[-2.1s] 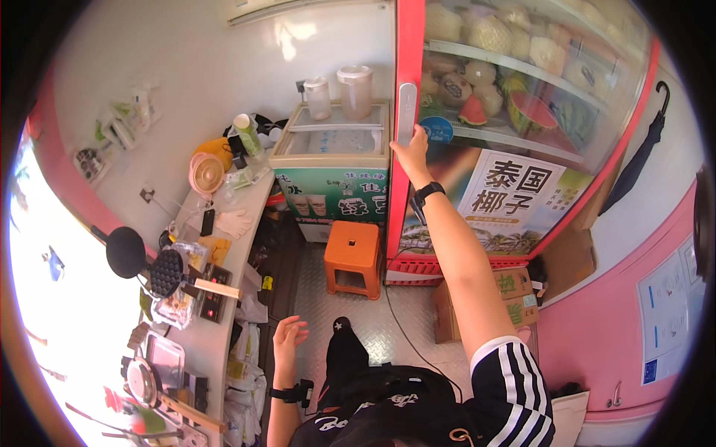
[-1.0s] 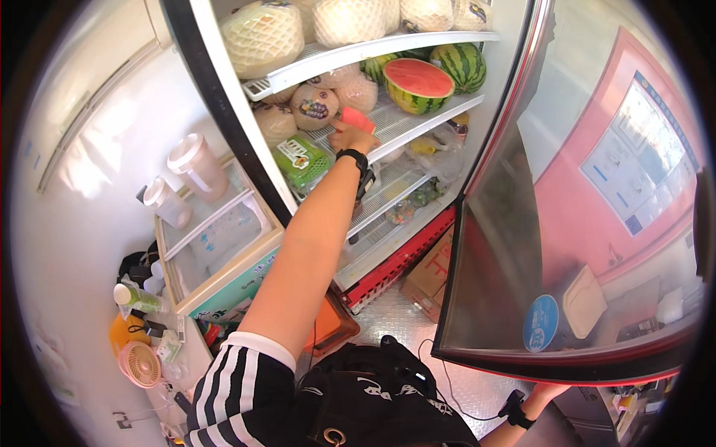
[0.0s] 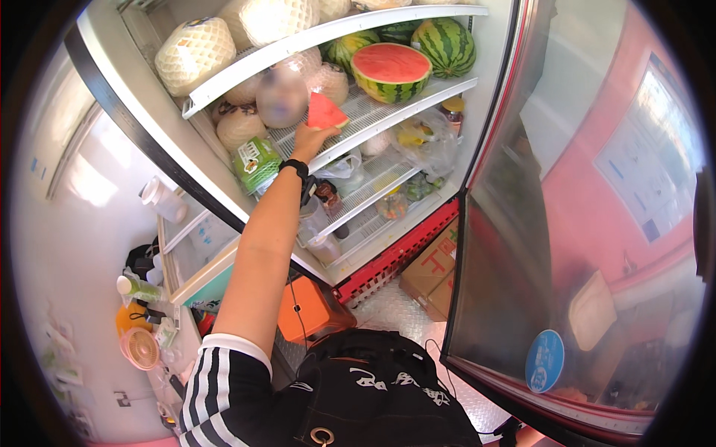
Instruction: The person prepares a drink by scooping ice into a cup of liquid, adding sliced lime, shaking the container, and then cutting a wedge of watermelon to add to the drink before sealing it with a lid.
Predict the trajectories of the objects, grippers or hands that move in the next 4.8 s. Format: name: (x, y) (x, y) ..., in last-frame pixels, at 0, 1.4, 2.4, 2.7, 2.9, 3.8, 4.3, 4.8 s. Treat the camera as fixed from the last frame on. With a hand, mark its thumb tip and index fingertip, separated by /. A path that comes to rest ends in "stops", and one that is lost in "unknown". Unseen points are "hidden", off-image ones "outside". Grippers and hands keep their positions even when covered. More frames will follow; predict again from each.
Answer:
red-framed glass fridge door: (576, 240) (528, 257) stops
watermelon wedge: (326, 113) outside hidden (612, 446) stops
left hand: (336, 129)/(328, 125) outside unknown
right hand: (564, 402)/(564, 398) outside (606, 440)/(617, 436) unknown

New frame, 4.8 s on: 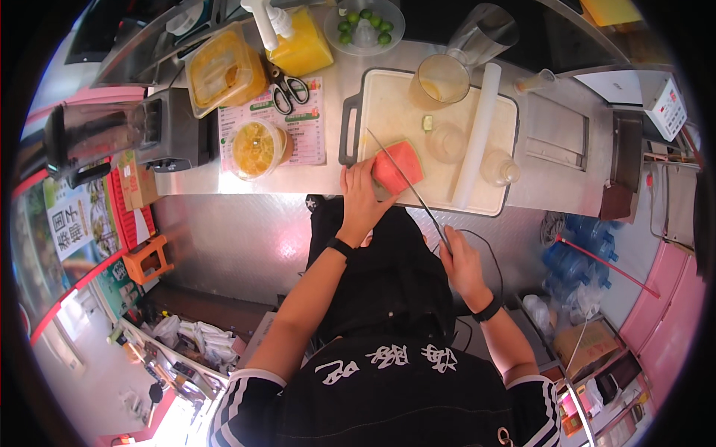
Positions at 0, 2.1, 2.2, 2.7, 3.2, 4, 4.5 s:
thin watermelon slice with rind: hidden (422, 166) (406, 173) (228, 157) (218, 150) (215, 147) (227, 148)
large steel kitchen knife: (409, 187) (502, 174) (519, 167) (256, 170) (263, 156) (262, 151) (234, 150)
left hand: (396, 193)/(373, 158) (395, 175)/(413, 144) (377, 185)/(389, 142) (227, 178)/(209, 152) (217, 165)/(202, 137) (220, 161)/(209, 135) (235, 162)/(219, 140)
right hand: (441, 243)/(446, 227) (427, 194)/(440, 188) (415, 203)/(431, 189) (300, 234)/(309, 235) (290, 215)/(294, 228) (289, 204)/(293, 219) (266, 209)/(278, 209)

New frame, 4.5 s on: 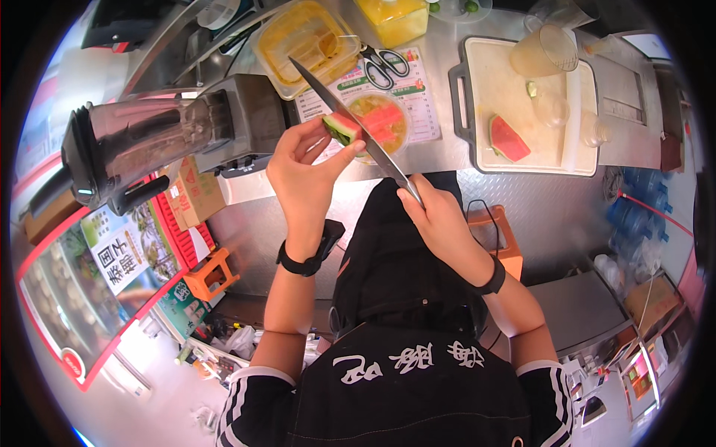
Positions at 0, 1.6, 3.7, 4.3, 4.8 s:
thin watermelon slice with rind: (342, 129) (351, 145) (167, 191) (222, 116) hidden
large steel kitchen knife: (356, 129) (346, 122) (343, 272) (348, 318) (392, 287)
left hand: (360, 143)/(326, 121) (360, 159)/(330, 132) (161, 200)/(163, 194) (228, 139)/(223, 127) (214, 192)/(219, 185)
right hand: (400, 194)/(411, 193) (390, 185)/(403, 182) (372, 261)/(365, 265) (373, 296)/(370, 290) (406, 282)/(402, 281)

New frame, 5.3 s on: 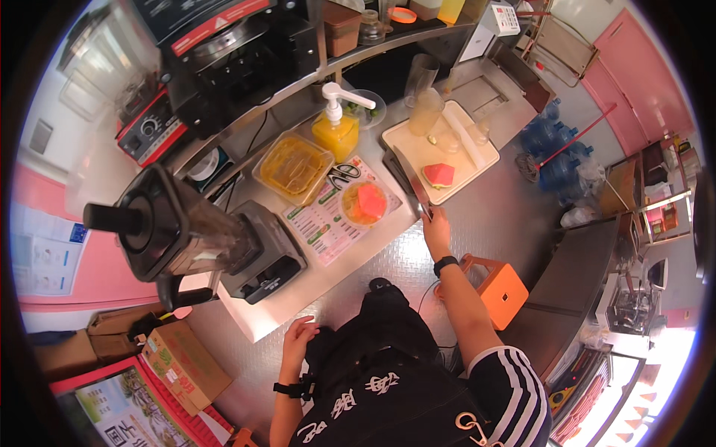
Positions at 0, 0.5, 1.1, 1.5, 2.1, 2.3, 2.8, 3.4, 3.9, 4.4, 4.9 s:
large steel kitchen knife: (414, 182) (419, 164) stops
white plastic sip lid: hidden hidden outside outside outside outside outside outside outside (588, 22) (597, 32)
left hand: (310, 329)/(312, 319) (354, 311)/(355, 302) (408, 253)/(406, 248) (388, 251)/(384, 256) (446, 231)/(441, 236) (460, 211)/(454, 211) (463, 208)/(458, 206) (490, 166)/(484, 164) (517, 150)/(512, 147) (565, 58)/(562, 54) (598, 39)/(587, 32)
right hand: (422, 216)/(431, 211) (415, 199)/(428, 198) (503, 151)/(505, 149) (540, 24)/(540, 24) outside outside outside outside outside (591, 26)/(578, 19) (601, 36)/(588, 27)

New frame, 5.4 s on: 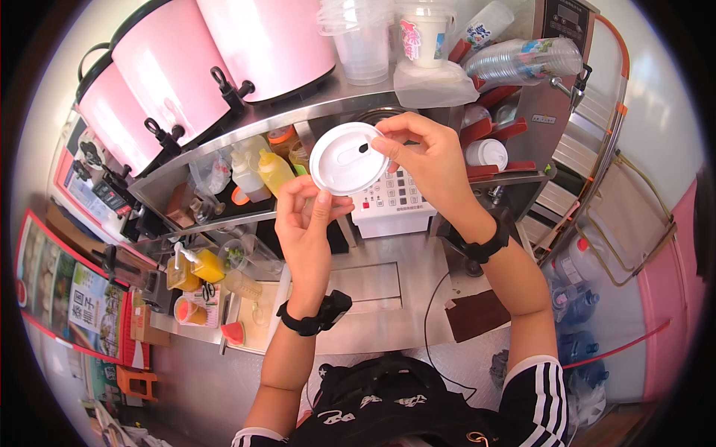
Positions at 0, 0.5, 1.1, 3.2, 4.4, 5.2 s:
white plastic sip lid: (349, 159) (327, 89) (337, 87) (337, 87) hidden hidden
clear plastic cup lid: hidden hidden outside (345, 222) (196, 305) (199, 306)
left hand: (321, 188)/(315, 172) (309, 192)/(312, 179) (342, 177)/(346, 162) (221, 278)/(203, 199) (184, 302)/(187, 298) (189, 300)/(191, 290)
right hand: (375, 143)/(379, 133) (340, 101)/(340, 98) outside (371, 159)/(368, 125) (191, 308)/(192, 295) (194, 304)/(195, 293)

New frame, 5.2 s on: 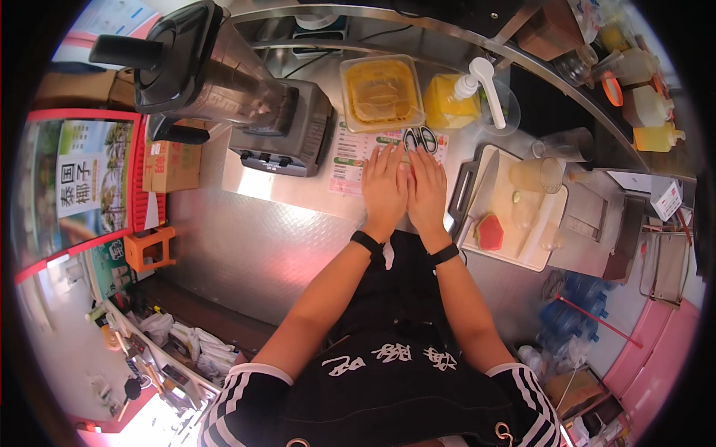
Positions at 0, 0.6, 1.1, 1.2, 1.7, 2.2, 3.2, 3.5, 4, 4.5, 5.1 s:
clear plastic cup lid: (404, 173) (400, 177) (394, 194) (394, 193) (399, 192) (391, 184) (399, 185) (395, 180) (379, 245) (217, 356) (205, 412)
clear plastic cup of fruit drink: (404, 180) (404, 182) (400, 198) (401, 198) (407, 196) (397, 199) (398, 203) (393, 198) (351, 303) (215, 383) (196, 421)
left hand: (401, 166)/(402, 145) (398, 162)/(398, 149) (388, 159)/(386, 160) (390, 159)/(387, 153) (403, 186)/(402, 158) (399, 184)/(383, 149) (383, 180)/(360, 163) (386, 175)/(365, 158) (367, 270)/(331, 239) (215, 360)/(198, 351) (206, 417)/(210, 420)
right hand: (409, 174)/(412, 153) (402, 173)/(406, 158) (396, 160)/(398, 162) (396, 160)/(397, 163) (404, 157)/(401, 165) (394, 175)/(395, 157) (421, 156)/(405, 155) (403, 172)/(404, 170) (396, 205)/(396, 216) (209, 348)/(223, 346) (184, 341)/(188, 339)

